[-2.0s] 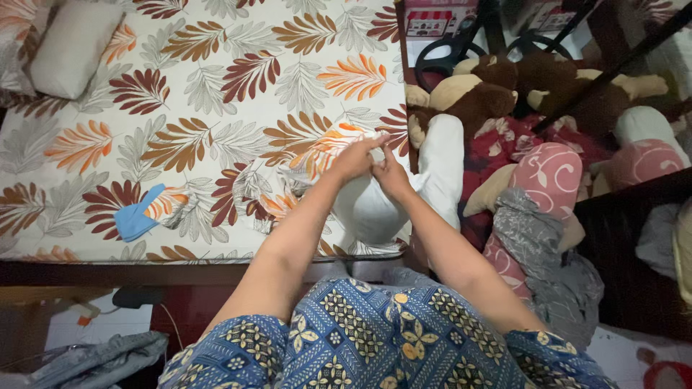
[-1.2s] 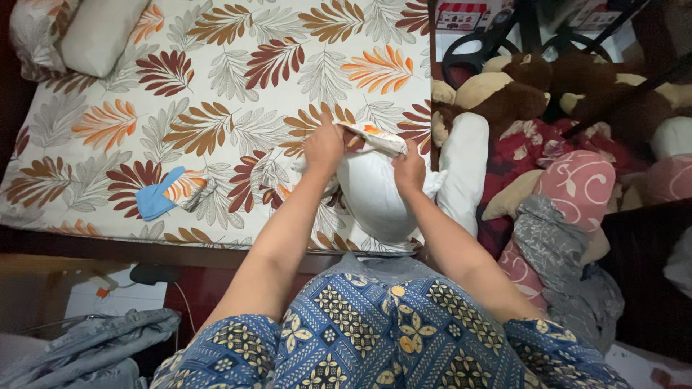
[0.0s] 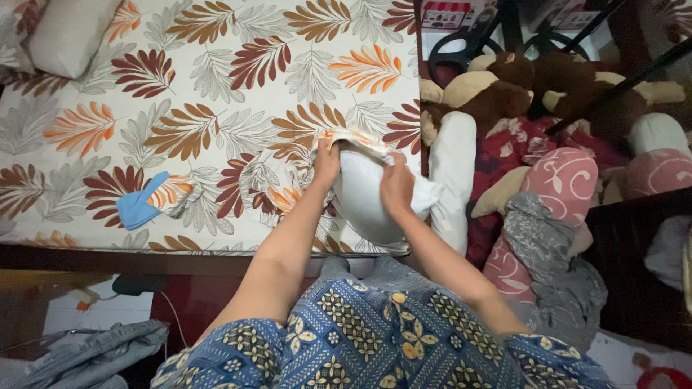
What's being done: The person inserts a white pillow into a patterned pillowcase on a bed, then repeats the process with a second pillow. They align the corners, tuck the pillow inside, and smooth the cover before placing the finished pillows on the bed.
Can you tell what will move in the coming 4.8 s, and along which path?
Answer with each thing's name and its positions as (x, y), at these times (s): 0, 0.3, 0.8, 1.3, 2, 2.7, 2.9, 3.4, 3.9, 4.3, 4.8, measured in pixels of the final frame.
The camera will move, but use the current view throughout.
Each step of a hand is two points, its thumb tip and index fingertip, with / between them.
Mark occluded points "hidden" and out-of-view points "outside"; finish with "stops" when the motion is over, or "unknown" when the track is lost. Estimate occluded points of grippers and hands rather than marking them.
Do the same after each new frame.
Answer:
white pillow: (373, 198) (388, 198) (397, 197) (390, 207) (378, 205) (370, 210) (371, 216) (372, 218) (375, 220) stops
leaf-patterned pillowcase: (353, 140) (371, 138) (381, 101) (372, 155) (366, 144) (341, 159) (345, 170) (344, 166) (355, 166) (368, 170) (370, 167)
left hand: (336, 145)/(331, 139) (351, 147)/(345, 138) (371, 106)/(369, 95) (367, 178)/(358, 171) (337, 143)/(331, 148) (298, 138)/(318, 133) (327, 164)/(323, 171) (326, 160)/(328, 171) (317, 158)/(334, 155) (334, 172)/(348, 169) (336, 150)/(348, 148)
right hand: (390, 167)/(393, 156) (388, 175)/(408, 152) (399, 181)/(424, 167) (415, 163)/(423, 162) (405, 157)/(397, 151) (388, 175)/(385, 167) (390, 178)/(387, 165) (391, 163)/(380, 151) (401, 164)/(401, 143) (413, 163)/(413, 143) (412, 162)/(400, 151)

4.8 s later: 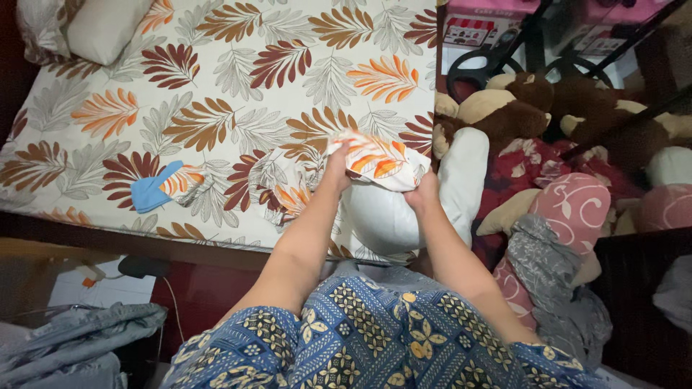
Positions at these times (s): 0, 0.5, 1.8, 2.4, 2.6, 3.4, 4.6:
white pillow: (384, 216) (388, 222) (385, 213) (389, 237) (391, 241) (383, 234) (380, 233)
leaf-patterned pillowcase: (381, 162) (382, 173) (371, 157) (361, 178) (363, 180) (353, 165) (375, 176)
left hand: (349, 142)/(361, 142) (356, 189)/(361, 191) (369, 173)/(373, 166) (381, 229)/(383, 215) (380, 236)/(386, 224) (393, 203)/(382, 184) (344, 182)/(346, 183)
right hand: (421, 160)/(411, 149) (436, 163)/(424, 152) (420, 175)/(427, 178) (427, 193)/(422, 197) (425, 195)/(419, 200) (411, 190)/(409, 188) (425, 208)/(418, 209)

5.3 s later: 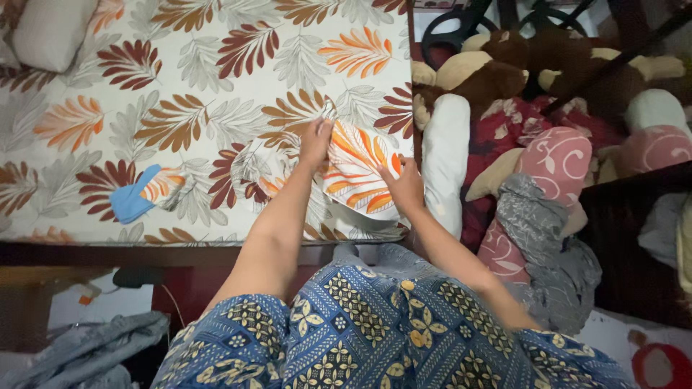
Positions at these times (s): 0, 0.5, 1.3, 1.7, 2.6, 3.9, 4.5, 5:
leaf-patterned pillowcase: (360, 168) (369, 168) (361, 171) (352, 149) (358, 156) (404, 192) (385, 184) (376, 173)
left hand: (330, 122)/(323, 117) (312, 139)/(308, 145) (318, 169)/(335, 178) (323, 171)/(334, 175) (375, 188)/(376, 172) (363, 147)/(361, 157) (330, 155)/(324, 139) (316, 136)/(316, 140)
right hand: (380, 168)/(402, 160) (425, 165)/(433, 166) (418, 201)/(417, 206) (406, 179)/(400, 178) (392, 187)/(378, 187) (414, 238)/(414, 239) (432, 201)/(432, 189) (439, 190)/(440, 188)

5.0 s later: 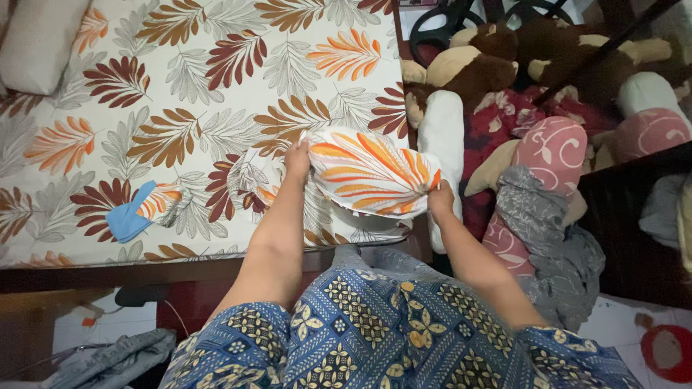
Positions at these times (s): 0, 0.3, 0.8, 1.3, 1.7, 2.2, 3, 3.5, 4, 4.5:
white pillow: (368, 224) (367, 226) (369, 210) (364, 154) (356, 204) (360, 231) (364, 229) (347, 198) (342, 194) (352, 163)
leaf-patterned pillowcase: (370, 173) (372, 178) (371, 153) (375, 36) (351, 137) (343, 169) (370, 158) (352, 114) (342, 118) (319, 84)
left hand: (308, 140)/(308, 145) (306, 151)/(304, 156) (314, 120)/(322, 125) (306, 53)/(298, 50) (304, 160)/(300, 158) (332, 185)/(332, 179) (322, 173)/(325, 166) (293, 147)/(287, 140) (280, 153)/(299, 162) (284, 133)/(273, 118)
right hand: (434, 185)/(434, 183) (431, 188)/(432, 186) (409, 174)/(406, 161) (425, 87)/(418, 85) (395, 167)/(400, 165) (357, 184)/(356, 164) (427, 164)/(435, 157) (418, 130)/(415, 124) (397, 134)/(396, 135) (407, 126)/(406, 129)

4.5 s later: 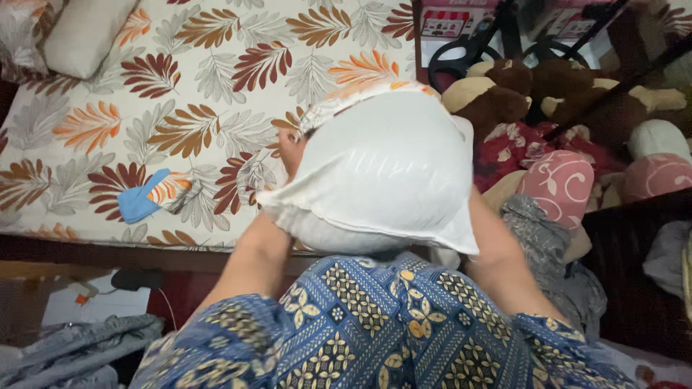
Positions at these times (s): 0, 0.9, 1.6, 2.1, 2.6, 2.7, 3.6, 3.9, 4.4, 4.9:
white pillow: (378, 173) (371, 140) (359, 131) (370, 109) hidden hidden hidden hidden hidden hidden
leaf-patterned pillowcase: (357, 95) (356, 72) (367, 206) (370, 163) (352, 174) (353, 192) (182, 211) (111, 246) (10, 228) outside
left hand: (320, 136)/(311, 121) (312, 126)/(305, 114) (302, 146)/(297, 138) (272, 78)/(260, 79) (262, 145)/(262, 149) (260, 157)/(263, 159) outside outside outside outside
right hand: (435, 144)/(433, 147) (435, 127)/(431, 131) (448, 136)/(448, 140) (471, 65)/(474, 69) (445, 151)/(446, 155) (444, 160)/(442, 161) (250, 98)/(254, 112) (145, 112)/(156, 124) (48, 122)/(56, 128) outside

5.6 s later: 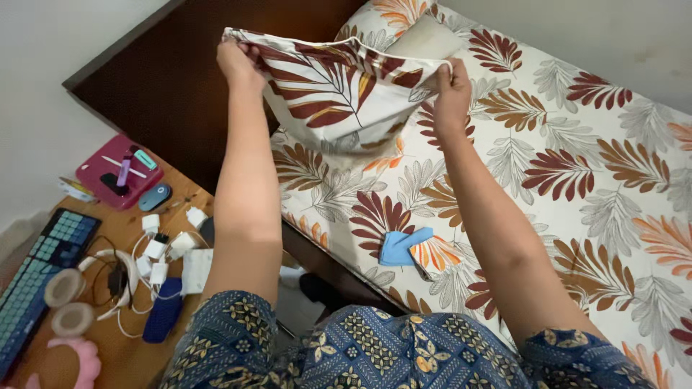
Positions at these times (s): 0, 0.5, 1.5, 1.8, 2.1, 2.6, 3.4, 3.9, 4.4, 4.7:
leaf-patterned pillowcase: (341, 95) (341, 141) (323, 141) (323, 141) (323, 141) (323, 141) hidden hidden hidden hidden
left hand: (230, 40)/(238, 43) (275, 134)/(270, 134) (359, 209)/(347, 194) (418, 242)/(408, 219) (481, 294)/(478, 265) (542, 388)/(548, 355) outside outside outside outside
right hand: (442, 68)/(437, 70) (343, 183)/(344, 169) (396, 233)/(410, 212) (444, 268)/(465, 247) (504, 323)/(534, 313) outside outside outside outside outside

